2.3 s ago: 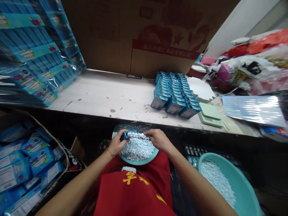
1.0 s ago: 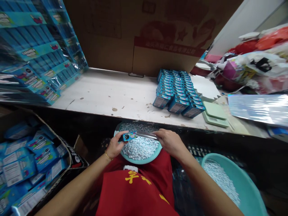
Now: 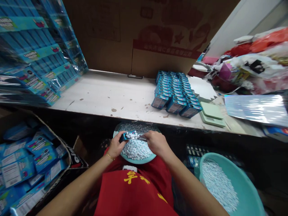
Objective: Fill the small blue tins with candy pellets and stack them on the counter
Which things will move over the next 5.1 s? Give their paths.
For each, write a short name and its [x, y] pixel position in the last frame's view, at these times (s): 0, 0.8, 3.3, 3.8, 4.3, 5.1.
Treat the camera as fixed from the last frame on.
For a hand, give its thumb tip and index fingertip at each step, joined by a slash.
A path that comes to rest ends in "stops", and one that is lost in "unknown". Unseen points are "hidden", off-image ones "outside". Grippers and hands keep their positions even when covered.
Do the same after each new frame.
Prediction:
small blue candy tin: [126, 137] [127, 132] [176, 110] stops
small blue candy tin: hidden hidden [9, 159] [116, 152] [120, 142] [124, 135]
narrow metal scoop: [139, 137] [142, 134] [139, 151] [129, 138] [147, 139] [144, 138]
left hand: [127, 140]/[127, 133] [128, 136]/[130, 127] outside/[13, 151] [107, 149]/[115, 140] [122, 141]/[124, 138] [126, 138]/[125, 133]
right hand: [149, 138]/[144, 139] [149, 139]/[150, 127] [142, 159]/[137, 153] [127, 151]/[126, 141] [154, 143]/[149, 141] [150, 140]/[146, 138]

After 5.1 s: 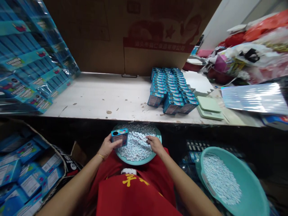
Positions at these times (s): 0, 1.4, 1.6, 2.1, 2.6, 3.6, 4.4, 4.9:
small blue candy tin: [120, 137] [127, 140] [124, 140] [122, 137] [123, 138] [119, 137] [123, 138] [129, 141]
narrow metal scoop: [141, 139] [143, 142] [140, 139] [136, 134] [131, 135] [141, 137] [139, 137] [142, 143]
left hand: [122, 141]/[121, 135] [128, 140]/[127, 136] [126, 140]/[125, 136] [127, 141]/[126, 134] [127, 142]/[126, 134] [121, 141]/[120, 134] [125, 143]/[123, 135] [130, 143]/[129, 137]
right hand: [147, 140]/[144, 139] [147, 144]/[143, 142] [145, 141]/[142, 139] [147, 134]/[142, 134] [139, 133]/[138, 132] [148, 138]/[144, 137] [151, 137]/[147, 139] [143, 142]/[139, 139]

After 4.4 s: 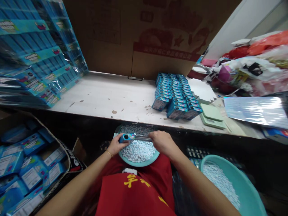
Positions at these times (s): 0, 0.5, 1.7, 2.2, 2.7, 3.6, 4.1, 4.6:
small blue candy tin: [127, 138] [132, 142] [125, 139] [132, 142] [123, 138] [125, 139] stops
narrow metal scoop: [143, 138] [144, 144] [140, 138] [146, 146] [145, 140] [147, 135] [138, 139] [141, 139]
left hand: [128, 143]/[127, 135] [134, 143]/[133, 138] [126, 144]/[127, 136] [134, 144]/[132, 139] [125, 142]/[123, 135] [126, 143]/[123, 135] [130, 145]/[129, 136] [128, 145]/[127, 137]
right hand: [155, 139]/[151, 141] [145, 144]/[142, 141] [151, 139]/[147, 140] [148, 147]/[144, 144] [151, 142]/[147, 141] [156, 137]/[151, 136] [149, 140]/[143, 138] [151, 140]/[145, 139]

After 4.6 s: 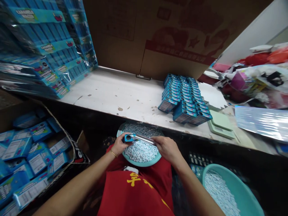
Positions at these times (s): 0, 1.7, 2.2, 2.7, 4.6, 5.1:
small blue candy tin: [130, 138] [169, 110] stops
small blue candy tin: [54, 124] [54, 124] [51, 124] [41, 142] [134, 132] [137, 136]
narrow metal scoop: [145, 139] [144, 149] hidden hidden hidden hidden
left hand: [132, 144]/[131, 135] [45, 144]/[27, 140] [58, 127]/[49, 120] [41, 146]/[28, 134] [137, 130]/[137, 132] [138, 138]/[139, 133]
right hand: [156, 142]/[150, 140] [147, 159]/[147, 154] unknown

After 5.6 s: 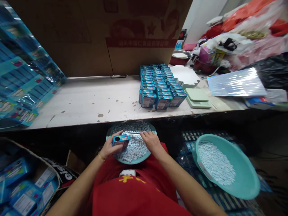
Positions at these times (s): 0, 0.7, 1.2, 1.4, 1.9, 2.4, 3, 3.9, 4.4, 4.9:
small blue candy tin: [121, 142] [122, 145] [114, 141] [117, 139] [121, 138] [120, 139] [117, 137] [122, 137] [118, 140] [112, 138]
narrow metal scoop: [134, 134] [142, 141] [137, 134] [133, 133] [125, 135] [140, 141] [134, 132] [125, 134] [143, 142] [137, 136]
left hand: [123, 145]/[123, 135] [123, 140]/[123, 138] [117, 143]/[115, 136] [122, 143]/[120, 135] [124, 142]/[123, 134] [122, 137]/[121, 134] [120, 141]/[118, 134] [123, 141]/[123, 133] [120, 139]/[119, 135] [115, 140]/[113, 134]
right hand: [144, 137]/[140, 133] [147, 142]/[144, 141] [144, 136]/[141, 136] [142, 134]/[139, 135] [133, 132]/[132, 133] [145, 142]/[141, 142] [144, 133]/[139, 134] [132, 130]/[131, 132] [149, 142]/[146, 142] [143, 137]/[140, 136]

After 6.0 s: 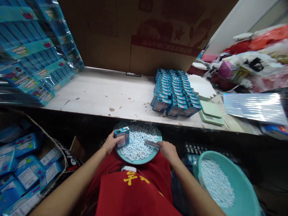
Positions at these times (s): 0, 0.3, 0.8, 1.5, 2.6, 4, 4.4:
small blue candy tin: [122, 137] [130, 138] [124, 135] [128, 137] [124, 136] [126, 131] [159, 108]
narrow metal scoop: [152, 144] [146, 142] [143, 134] [135, 135] [142, 136] [144, 131] [168, 142]
left hand: [124, 136]/[123, 132] [131, 137]/[130, 133] [126, 139]/[124, 132] [129, 141]/[130, 133] [126, 140]/[125, 132] [129, 136]/[128, 128] [159, 113]/[155, 103]
right hand: [159, 144]/[156, 144] [146, 141]/[143, 139] [150, 137]/[146, 136] [144, 134]/[142, 135] [150, 138]/[146, 137] [155, 134]/[151, 131] [177, 149]/[171, 146]

